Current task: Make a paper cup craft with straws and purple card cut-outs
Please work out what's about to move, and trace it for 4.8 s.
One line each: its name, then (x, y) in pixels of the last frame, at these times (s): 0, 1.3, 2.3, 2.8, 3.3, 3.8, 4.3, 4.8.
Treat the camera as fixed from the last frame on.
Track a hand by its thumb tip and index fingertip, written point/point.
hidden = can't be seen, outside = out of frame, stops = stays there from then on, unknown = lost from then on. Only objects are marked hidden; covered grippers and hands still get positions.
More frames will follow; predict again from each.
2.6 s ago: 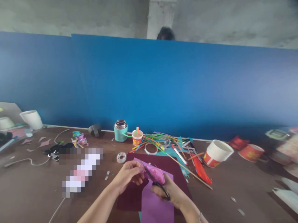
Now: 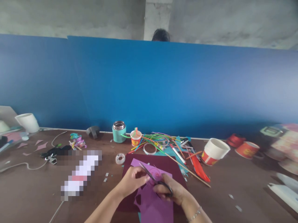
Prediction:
black-handled scissors: (156, 181) (153, 177) (152, 179) stops
purple card piece with holes: (145, 190) (147, 151) (142, 152) stops
round purple card cut-out: (155, 176) (140, 161) (141, 164) stops
left hand: (148, 176)/(148, 179) (143, 165)/(141, 169) (147, 168)/(144, 172) (146, 167)/(142, 174) (147, 167)/(143, 174) (146, 167)/(142, 174) (145, 164)/(142, 172) (145, 164)/(142, 173)
right hand: (153, 189)/(155, 188) (144, 179)/(146, 181) stops

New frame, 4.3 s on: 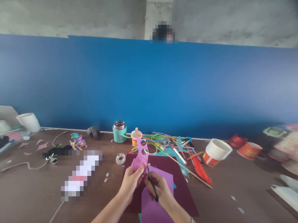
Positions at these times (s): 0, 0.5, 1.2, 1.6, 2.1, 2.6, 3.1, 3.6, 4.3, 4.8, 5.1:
black-handled scissors: (151, 180) (151, 180) (151, 179) (151, 179) (152, 178) (152, 177) (155, 175) stops
purple card piece with holes: (142, 152) (142, 152) (143, 152) (144, 151) (145, 152) (149, 153) (151, 152) (152, 153) (155, 157) (156, 157) (158, 160)
left hand: (146, 164)/(142, 172) (146, 165)/(142, 173) (145, 165)/(143, 173) (145, 165)/(142, 173) (145, 165)/(141, 174) (146, 163)/(145, 171) (148, 160)/(148, 165) (148, 162)/(147, 171) (148, 162)/(145, 172) (147, 162)/(143, 170) (149, 164)/(145, 170)
right hand: (142, 179)/(145, 183) (143, 179)/(146, 183) (143, 177)/(146, 183) (144, 178)/(147, 184) (143, 180)/(148, 185) (144, 179)/(147, 182) (147, 176)/(151, 180) stops

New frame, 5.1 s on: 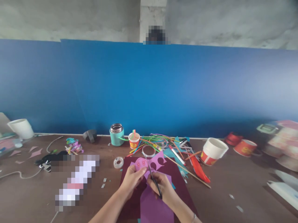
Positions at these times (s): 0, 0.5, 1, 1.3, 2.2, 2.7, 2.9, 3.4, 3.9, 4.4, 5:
purple card piece with holes: (156, 162) (156, 164) (156, 167) (156, 169) (153, 170) (154, 165) (153, 165) (153, 165) (153, 165) (152, 167) (151, 169)
left hand: (147, 166)/(143, 173) (145, 164)/(145, 174) (146, 165)/(145, 172) (145, 164)/(145, 172) (142, 163)/(139, 171) (144, 163)/(144, 172) (144, 163)/(144, 171) (143, 162)/(142, 170) stops

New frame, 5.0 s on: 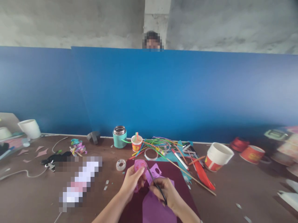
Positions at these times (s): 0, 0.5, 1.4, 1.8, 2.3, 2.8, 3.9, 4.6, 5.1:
purple card piece with holes: (153, 173) (151, 175) (149, 176) (148, 176) (148, 177) (148, 177) (151, 175) stops

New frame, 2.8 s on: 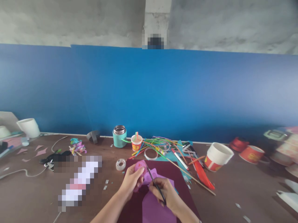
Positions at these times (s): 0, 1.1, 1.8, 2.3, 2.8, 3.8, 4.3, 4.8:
black-handled scissors: (155, 183) (155, 184) (155, 184) (156, 185) (157, 185) (164, 177) (166, 180) (167, 175)
purple card piece with holes: (149, 177) (151, 174) (152, 174) (152, 174) (151, 174) (154, 174) (151, 173) (152, 168)
round purple card cut-out: (141, 167) (140, 168) (140, 168) (140, 168) (139, 167) (142, 167) (136, 164) (144, 191)
left hand: (145, 165)/(143, 173) (145, 165)/(145, 169) (145, 166)/(145, 171) (146, 168)/(144, 174) (143, 166)/(142, 172) (144, 170)/(144, 169) (137, 161)/(139, 162) (144, 187)/(147, 183)
right hand: (147, 186)/(151, 191) (147, 187)/(151, 191) (147, 187)/(152, 191) (149, 188)/(153, 192) (149, 187)/(152, 191) (164, 177)/(165, 177) (164, 183)/(166, 173) (165, 178)/(166, 170)

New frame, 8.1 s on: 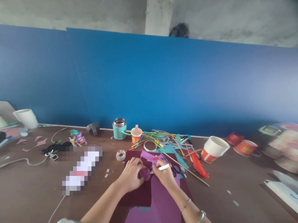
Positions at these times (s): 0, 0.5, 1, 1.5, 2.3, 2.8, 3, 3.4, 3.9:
white marker with red ends: (162, 168) (162, 168) (162, 169) (166, 167) (157, 173) (157, 173) (158, 172) (164, 167) (159, 162)
left hand: (143, 179)/(148, 170) (142, 178)/(147, 170) (142, 179)/(147, 171) (137, 172)/(143, 170) (138, 171)/(142, 170) (138, 170)/(142, 170) (137, 171)/(142, 170) (137, 171)/(143, 170) (133, 161)/(140, 161)
right hand: (154, 166)/(159, 171) (154, 167)/(160, 171) (154, 168)/(159, 172) (157, 163)/(161, 169) (147, 170)/(151, 175) (147, 171)/(152, 176) (148, 171)/(152, 175) (156, 162)/(159, 169) (159, 161)/(152, 154)

